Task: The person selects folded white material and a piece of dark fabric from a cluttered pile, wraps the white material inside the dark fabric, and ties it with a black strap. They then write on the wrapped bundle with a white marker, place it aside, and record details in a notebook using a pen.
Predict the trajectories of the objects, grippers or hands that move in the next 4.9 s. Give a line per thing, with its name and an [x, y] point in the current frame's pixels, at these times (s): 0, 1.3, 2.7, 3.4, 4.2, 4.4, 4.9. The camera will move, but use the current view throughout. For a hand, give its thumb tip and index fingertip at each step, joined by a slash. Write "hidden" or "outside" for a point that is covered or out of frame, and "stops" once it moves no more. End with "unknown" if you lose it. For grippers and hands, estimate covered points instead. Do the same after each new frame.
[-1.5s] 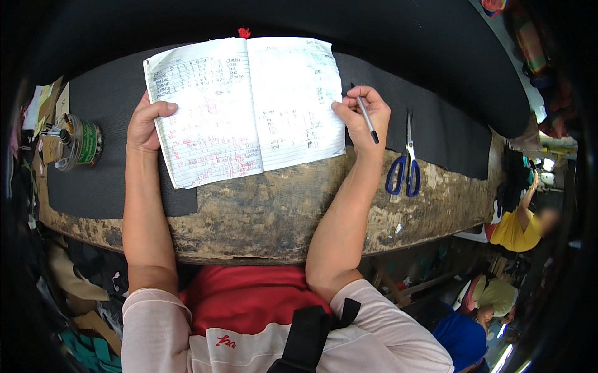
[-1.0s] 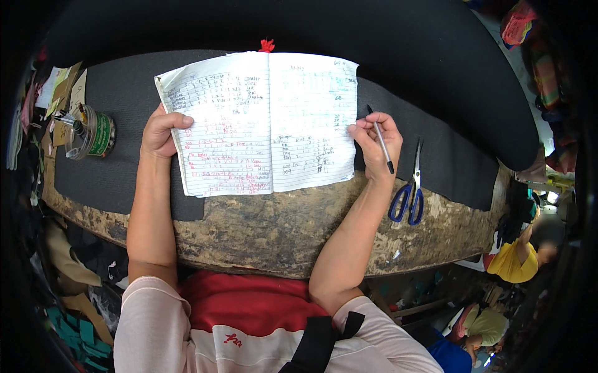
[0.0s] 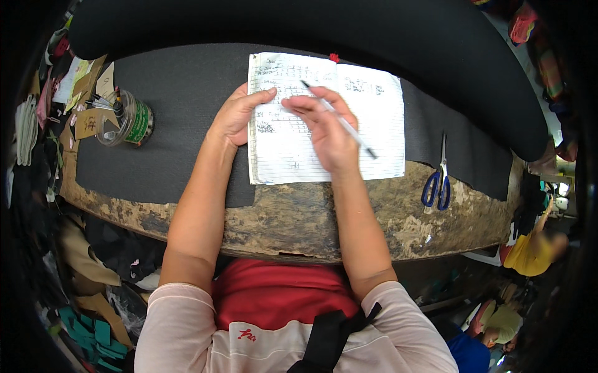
ballpoint pen: [339, 119] [373, 114] [365, 116] [365, 115] [364, 115] [364, 115] [364, 99]
left hand: [273, 87]/[282, 80] [259, 72]/[280, 76] [258, 72]/[278, 78] [260, 91]/[272, 86] [255, 83]/[275, 82] stops
right hand: [320, 103]/[307, 94] [364, 105]/[363, 107] [355, 108]/[356, 115] [355, 109]/[355, 115] [353, 108]/[355, 115] [355, 107]/[356, 112] [358, 95]/[353, 88]

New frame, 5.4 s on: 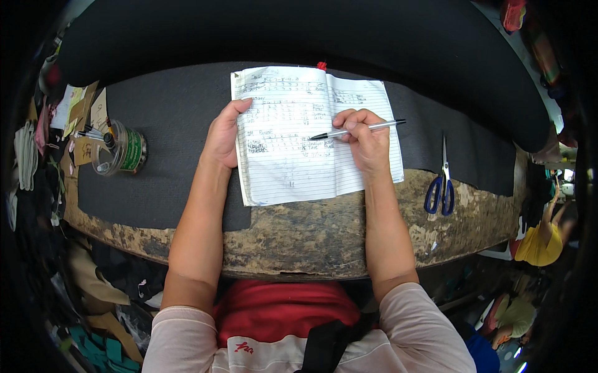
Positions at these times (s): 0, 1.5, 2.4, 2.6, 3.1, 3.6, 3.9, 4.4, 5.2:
red-covered notebook: [316, 133] [316, 135] [317, 132] [317, 133] [315, 129] [232, 173] [128, 158] [35, 156] [91, 143]
ballpoint pen: [358, 129] [356, 130] [369, 111] [366, 110] [321, 118] [139, 101] [46, 116] hidden [75, 165]
left hand: [246, 100]/[266, 96] [246, 101]/[264, 98] [248, 105]/[271, 102] [251, 109]/[270, 106] [268, 107]/[284, 106] [200, 165]/[232, 135] [133, 193]/[121, 162] [38, 159]/[34, 160] unknown
right hand: [346, 122]/[344, 124] [343, 125]/[342, 130] [369, 107]/[357, 104] [371, 109]/[355, 106] [320, 126]/[331, 105] [254, 123]/[247, 115] [78, 93]/[138, 53] unknown

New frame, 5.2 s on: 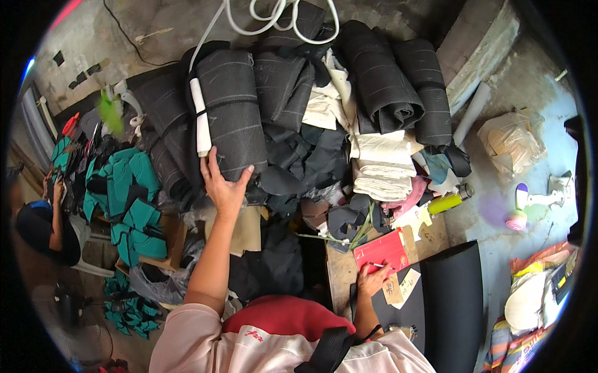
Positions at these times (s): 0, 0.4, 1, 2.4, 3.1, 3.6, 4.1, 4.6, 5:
tied dark fabric roll with white material: [229, 114] [218, 110] [199, 118] [206, 137] [258, 152] [293, 177] [301, 199] [353, 180] [208, 143]
left hand: [249, 167]/[211, 147] [194, 149]/[190, 141] [177, 163]/[184, 154] [179, 183]/[191, 168] [224, 227]/[229, 207] [196, 235]/[207, 177] [283, 268]/[240, 197] [283, 162]/[262, 128] [295, 153]/[275, 125]
right hand: [368, 265]/[388, 262] [367, 263]/[390, 260] [367, 264]/[388, 260] [306, 264]/[307, 235] [281, 204]/[261, 185] [318, 218]/[280, 199] [320, 246]/[300, 211] [326, 245]/[310, 207] [259, 190]/[247, 155]

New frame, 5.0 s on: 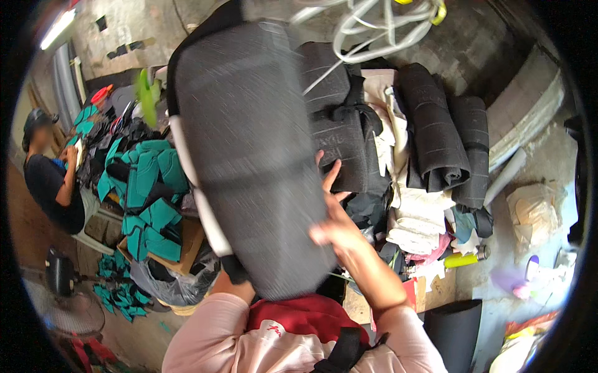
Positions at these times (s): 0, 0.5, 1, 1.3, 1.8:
tied dark fabric roll with white material: [254, 163] [240, 79] [273, 94] stops
tied dark fabric roll with chalk writing: [335, 119] [335, 119] [344, 122] [358, 144] [353, 138]
left hand: [340, 193]/[327, 160] [330, 187]/[325, 172] [337, 204]/[346, 194] [338, 215]/[349, 214] [324, 211]/[338, 191]
right hand: [315, 239]/[300, 191] [261, 64]/[274, 66] [345, 175]/[376, 166] [356, 193]/[361, 187] [358, 191]/[370, 194]

